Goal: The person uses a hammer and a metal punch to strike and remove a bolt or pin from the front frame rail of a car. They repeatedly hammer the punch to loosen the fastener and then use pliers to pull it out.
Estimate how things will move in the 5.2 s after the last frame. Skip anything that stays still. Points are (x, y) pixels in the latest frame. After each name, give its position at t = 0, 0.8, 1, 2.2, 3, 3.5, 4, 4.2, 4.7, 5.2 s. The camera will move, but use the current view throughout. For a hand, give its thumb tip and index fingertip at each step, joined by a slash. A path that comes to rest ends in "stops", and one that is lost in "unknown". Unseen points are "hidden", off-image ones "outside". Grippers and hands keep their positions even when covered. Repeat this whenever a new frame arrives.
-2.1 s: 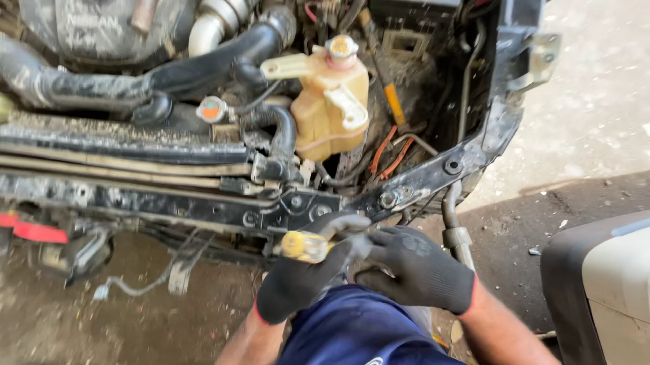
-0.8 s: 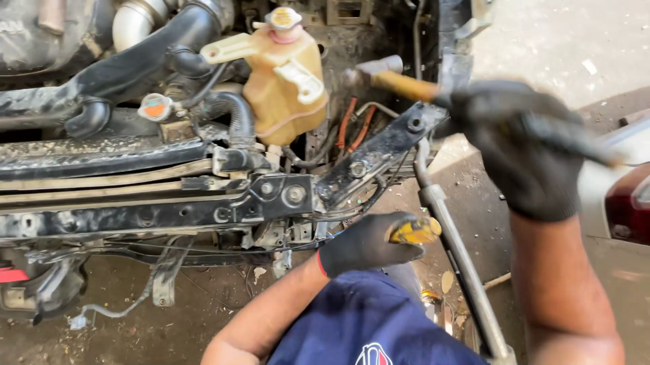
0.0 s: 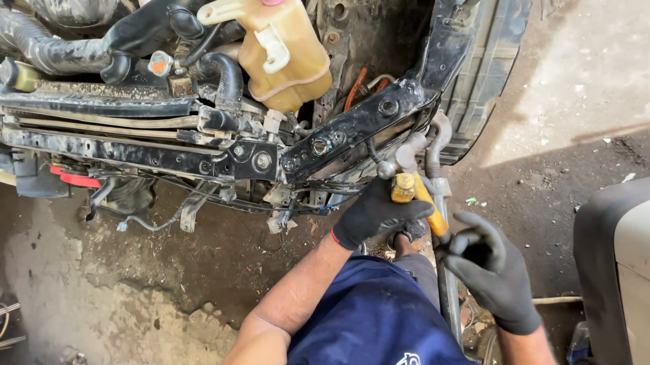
ball-peen hammer with yellow handle: (432, 213) (488, 210) (470, 196) (426, 188) (364, 258) (333, 267) (335, 261) (363, 300) (362, 300) (352, 267)
screwdriver-style punch with yellow handle: (402, 189) (404, 172) hidden hidden (343, 198) (347, 205) stops
left hand: (430, 212)/(433, 197) (405, 181)/(398, 152) (390, 168)/(394, 147) (360, 181)/(360, 179) (328, 198)/(333, 190) (340, 191)/(347, 189) (336, 197)/(342, 192) (335, 197)/(342, 191) (333, 193)/(340, 186) (333, 195)/(352, 192)
right hand: (450, 269)/(453, 222) (483, 241)/(468, 217) (468, 217)/(456, 208) (426, 196)/(411, 198) (357, 269)/(346, 259) (326, 277)/(315, 267) (327, 272)/(315, 264) (356, 297)/(346, 290) (355, 294)/(347, 289) (342, 273)/(332, 266)

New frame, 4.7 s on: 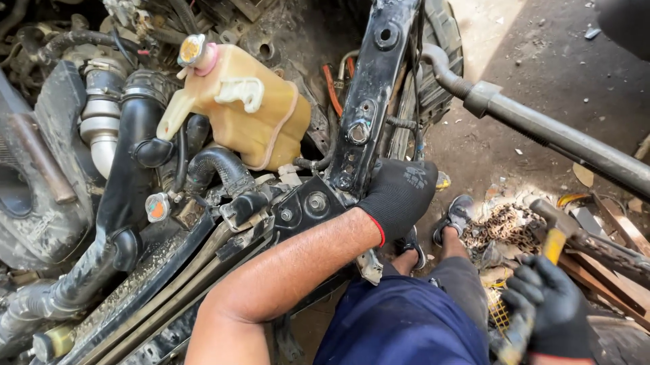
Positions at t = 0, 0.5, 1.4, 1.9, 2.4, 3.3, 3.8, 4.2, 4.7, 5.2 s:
ball-peen hammer with yellow handle: (549, 255) (506, 234) (515, 262) (517, 258) (524, 251) (492, 236) (521, 243) (509, 239) (470, 165) (454, 141)
screwdriver-style punch with yellow handle: (440, 180) (443, 183) (441, 207) (441, 195) (437, 180) (440, 181) (437, 184) (440, 189) hidden hidden
left hand: (415, 190)/(414, 177) (419, 190)/(434, 168) (421, 215)/(429, 198) (418, 205)/(422, 180) (416, 190)/(414, 177) (421, 186)/(422, 175) (415, 191)/(418, 176) (413, 198)/(418, 181) (432, 176)/(428, 152) (415, 160)/(406, 154)
right hand: (535, 257)/(523, 262) (504, 250)/(487, 255) (511, 286)/(492, 286) (514, 270)/(493, 270) (520, 264)/(499, 264) (494, 264)/(478, 269) (521, 256)/(507, 262) (504, 249)/(495, 258) (470, 181)/(475, 187) (452, 152)/(460, 155)

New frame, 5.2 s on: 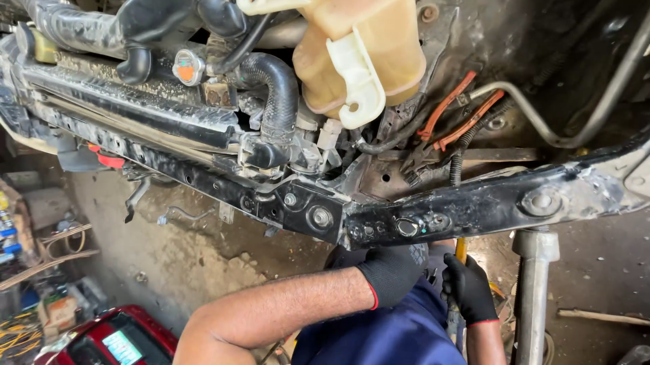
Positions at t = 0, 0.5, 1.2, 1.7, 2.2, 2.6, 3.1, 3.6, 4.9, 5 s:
ball-peen hammer with yellow handle: (460, 253) (476, 250) (432, 330) outside outside (347, 355) outside outside (403, 345) (411, 332)
screwdriver-style punch with yellow handle: hidden hidden hidden (392, 292) (389, 294) (386, 298) (400, 303) (398, 301) (391, 301) (398, 303)
left hand: (407, 248)/(410, 234) (404, 248)/(404, 239) (383, 295)/(386, 286) (380, 276)/(383, 272) (379, 285)/(381, 274) (381, 282)/(381, 274) (389, 288)/(391, 279) (384, 285)/(385, 275) (383, 281)/(385, 274) (375, 284)/(380, 275)
right hand: (447, 258)/(449, 265) (462, 255)/(462, 265) (417, 324)/(413, 327) outside outside (334, 356)/(326, 350) outside outside (401, 338)/(393, 335) (412, 326)/(403, 324)

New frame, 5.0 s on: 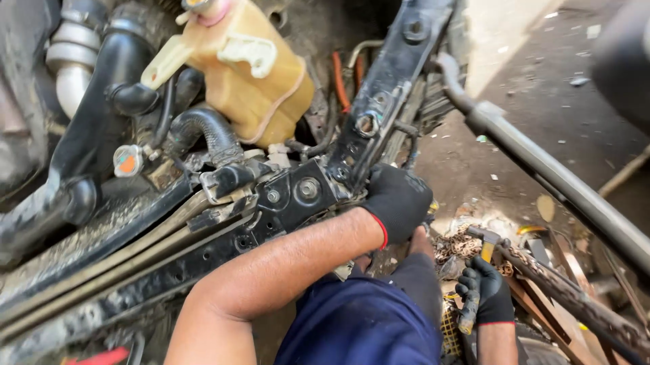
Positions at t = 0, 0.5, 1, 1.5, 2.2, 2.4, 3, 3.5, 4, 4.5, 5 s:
ball-peen hammer with yellow handle: (483, 262) (463, 211) (470, 196) (485, 235) (496, 262) (507, 259) (504, 257) (487, 255) (481, 250) (505, 255) (505, 238)
screwdriver-style punch with yellow handle: (433, 206) (437, 202) (442, 197) (446, 193) (427, 188) (431, 190) (436, 190) (433, 189) (429, 187) (431, 191) (441, 188)
left hand: (406, 212)/(402, 205) (407, 201)/(401, 189) (408, 199)/(402, 198) (422, 201)/(421, 196) (408, 188)/(402, 184) (410, 190)/(405, 186) (417, 188)/(411, 186) (416, 190)/(412, 185) (412, 189)/(406, 186) (410, 188)/(413, 179) (418, 188)/(414, 186)
right hand: (478, 256)/(472, 262) (458, 217)/(457, 225) (465, 201)/(462, 209) (481, 244)/(472, 251) (495, 271)/(484, 278) (501, 258)/(491, 266) (501, 262)/(487, 267) (485, 270)/(472, 278) (477, 267)/(468, 281) (502, 267)/(493, 281) (503, 251)/(492, 260)

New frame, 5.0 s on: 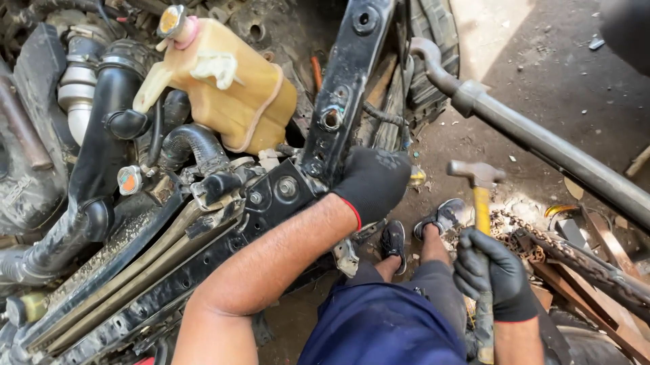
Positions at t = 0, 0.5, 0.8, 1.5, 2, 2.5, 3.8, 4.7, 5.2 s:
ball-peen hammer with yellow handle: (482, 221) (478, 210) (481, 196) (531, 259) (559, 255) (543, 239) (500, 251) (519, 247) (575, 123)
screwdriver-style punch with yellow handle: (415, 176) (421, 178) (424, 176) (423, 180) (428, 179) (436, 186) (428, 181) (431, 172) (450, 195)
left hand: (392, 178)/(390, 176) (398, 183)/(396, 175) (400, 181)/(397, 180) (398, 185)/(398, 180) (406, 181)/(406, 178) (408, 188)/(405, 185) (406, 189)/(405, 180) (410, 173)/(407, 172) (420, 185)/(422, 185)
right hand: (482, 234)/(469, 244) (476, 217)/(466, 226) (483, 211)/(471, 221) (529, 267)/(514, 274) (542, 254)/(529, 261) (535, 247)/(520, 256) (504, 259)/(488, 268) (510, 258)/(496, 266) (548, 148)/(537, 138)

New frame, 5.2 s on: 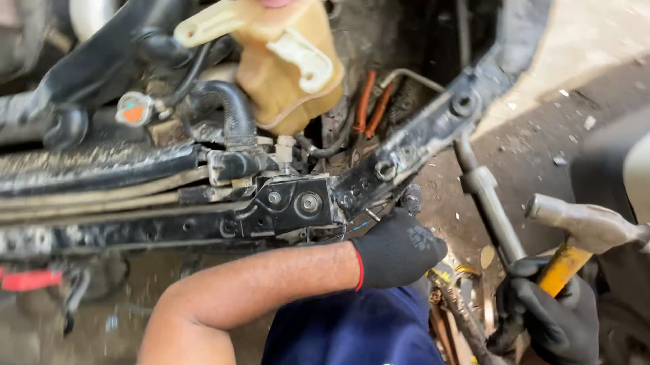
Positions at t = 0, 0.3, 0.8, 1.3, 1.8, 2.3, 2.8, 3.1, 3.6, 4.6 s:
ball-peen hammer with yellow handle: (557, 276) (527, 191) (502, 181) (469, 190) (402, 180) (416, 135) (417, 168) (430, 163) (424, 159) (344, 180)
screwdriver-style punch with yellow handle: (439, 274) (433, 234) (417, 232) (378, 242) (301, 262) (322, 243) (332, 242) (330, 244) (325, 248) (413, 262)
left hand: (419, 250)/(419, 251) (429, 253)/(429, 218) (419, 236)/(402, 224) (397, 251)/(380, 241) (311, 261)/(285, 236) (331, 234)/(310, 222) (350, 227)/(324, 228) (347, 228)/(324, 230) (341, 233)/(318, 232) (411, 269)/(396, 240)
right hand: (528, 281)/(523, 266) (512, 207)/(500, 198) (496, 200)/(485, 196) (467, 211)/(457, 208) (408, 199)/(414, 191) (420, 163)/(414, 151) (419, 185)/(408, 170) (422, 167)/(407, 162) (432, 177)/(411, 162) (354, 177)/(348, 178)

